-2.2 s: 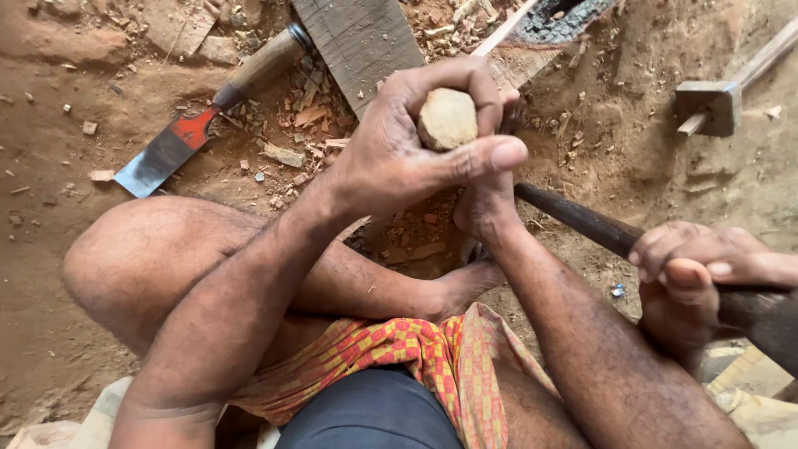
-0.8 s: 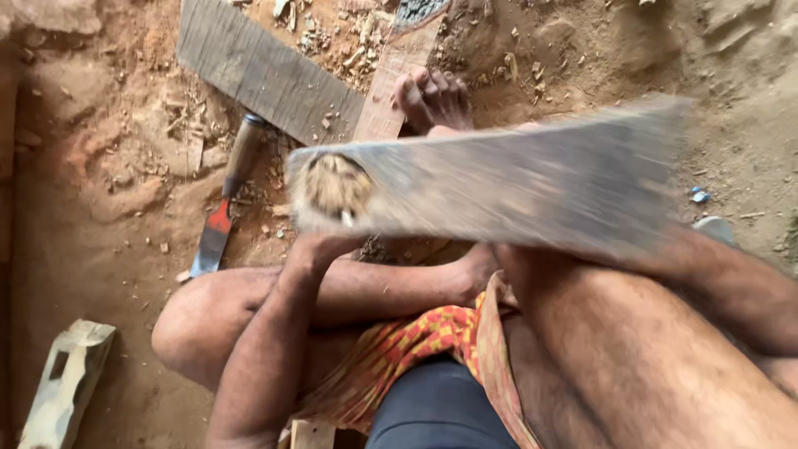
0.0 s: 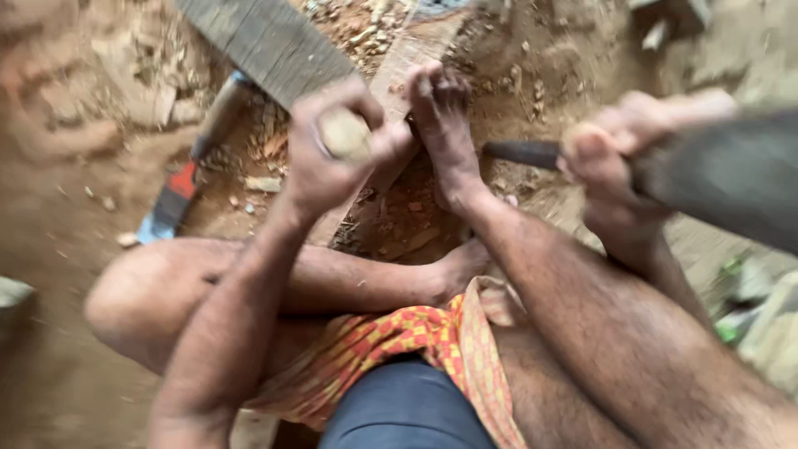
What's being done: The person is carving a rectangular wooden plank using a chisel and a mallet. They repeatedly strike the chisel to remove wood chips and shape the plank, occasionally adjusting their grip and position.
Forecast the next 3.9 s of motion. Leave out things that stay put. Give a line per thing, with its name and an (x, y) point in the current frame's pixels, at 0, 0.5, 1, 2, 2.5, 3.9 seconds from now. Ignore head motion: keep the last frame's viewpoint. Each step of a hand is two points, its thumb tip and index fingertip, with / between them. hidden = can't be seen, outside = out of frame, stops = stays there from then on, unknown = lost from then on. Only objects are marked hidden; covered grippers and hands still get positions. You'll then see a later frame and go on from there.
narrow chisel with round wooden handle: (345, 135) (392, 128) (383, 131) (367, 137) (384, 131) (379, 93)
steel adze with dark wooden handle: (673, 172) (769, 204) (485, 159) (747, 198) (715, 179) (658, 231)
left hand: (403, 142)/(382, 146) (434, 138)/(406, 135) (417, 161)/(416, 128) (413, 139)/(391, 138) (428, 137)/(406, 135) (468, 107)/(439, 114)
right hand: (426, 112)/(416, 73) (448, 103)/(422, 107) (461, 153)/(471, 93) (441, 106)/(426, 96) (440, 106)/(416, 108) (433, 110)/(402, 81)

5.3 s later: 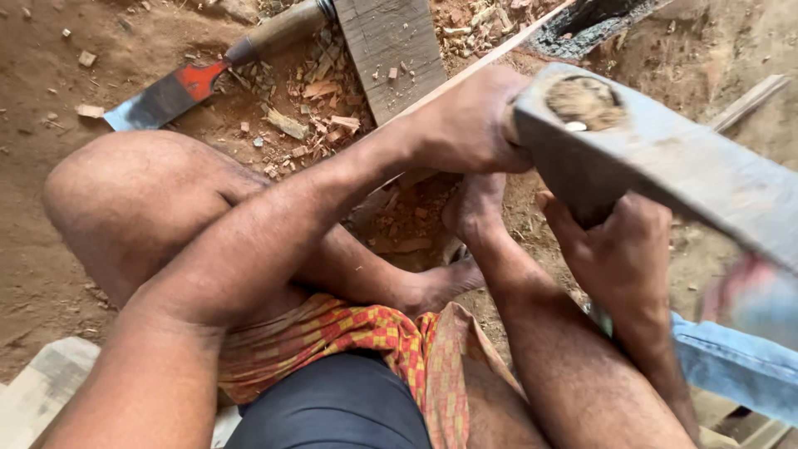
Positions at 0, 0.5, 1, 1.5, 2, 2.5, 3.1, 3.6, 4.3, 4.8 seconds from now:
narrow chisel with round wooden handle: (510, 125) (490, 150) (534, 98) (552, 72) (498, 75) (551, 105) (509, 105) (370, 92) (373, 59) hidden
steel adze with dark wooden handle: (611, 156) (600, 171) (698, 277) (681, 292) (723, 319) (733, 303) (694, 296) (735, 311) (767, 282) (756, 308)
left hand: (536, 164)/(533, 134) (535, 173)/(544, 135) (566, 98)/(553, 85) (578, 104)/(571, 76) (542, 122)/(519, 114) (550, 130)/(527, 137) (518, 174)/(553, 64) (407, 87)/(402, 61) (309, 42)/outside unknown
right hand: (471, 147)/(465, 143) (451, 166)/(477, 138) (477, 128)/(471, 122) (499, 124)/(479, 112) (508, 117)/(485, 114) (431, 157)/(471, 117) (486, 129)/(502, 101) (541, 111)/(525, 109) (530, 117)/(523, 112) (590, 163)/(628, 136)

